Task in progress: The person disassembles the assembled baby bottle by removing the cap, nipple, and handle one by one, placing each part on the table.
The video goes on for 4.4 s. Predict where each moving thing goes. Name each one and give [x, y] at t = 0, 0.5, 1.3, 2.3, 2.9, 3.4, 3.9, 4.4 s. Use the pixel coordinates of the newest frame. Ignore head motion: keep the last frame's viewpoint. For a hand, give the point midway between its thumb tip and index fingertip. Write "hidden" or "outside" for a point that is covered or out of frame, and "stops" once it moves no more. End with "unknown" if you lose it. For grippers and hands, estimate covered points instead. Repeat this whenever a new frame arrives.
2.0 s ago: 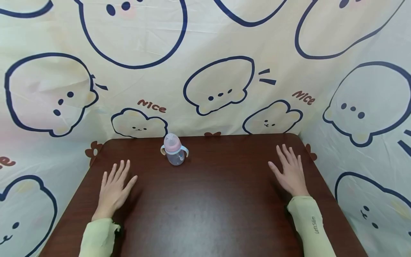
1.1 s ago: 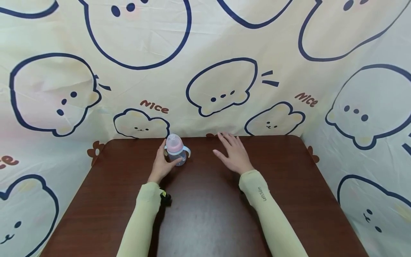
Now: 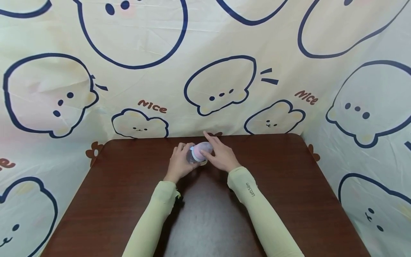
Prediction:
clear baby bottle with blue handles: [193, 156] [195, 157] [198, 160] [202, 161] stops
clear dome bottle cap: [206, 148] [208, 151] [216, 150] stops
bottle nipple with pink collar: [201, 151] [204, 153] [211, 152] [211, 155] stops
left hand: [193, 155] [196, 156] [194, 162] [200, 161] stops
right hand: [198, 142] [199, 149] [206, 148] [207, 149] [203, 153] stops

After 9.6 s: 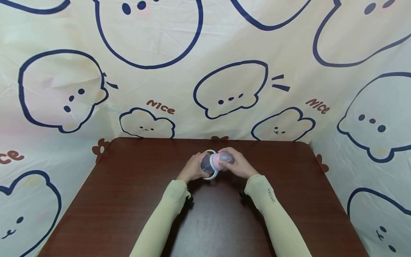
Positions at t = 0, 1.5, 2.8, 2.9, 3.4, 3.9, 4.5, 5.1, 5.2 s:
clear dome bottle cap: [227, 158] [229, 160] [244, 152] [245, 151] [252, 147] [255, 146] [258, 145] stops
right hand: [214, 158] [217, 159] [233, 152] [234, 151] [241, 146] [244, 144] [249, 143] [253, 140] [254, 140]

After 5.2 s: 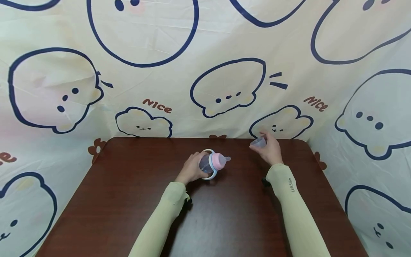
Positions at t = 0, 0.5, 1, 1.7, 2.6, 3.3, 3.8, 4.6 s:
right hand: [252, 139] [253, 139] [253, 140] [254, 142] [253, 145] [253, 142] [233, 143] [211, 160]

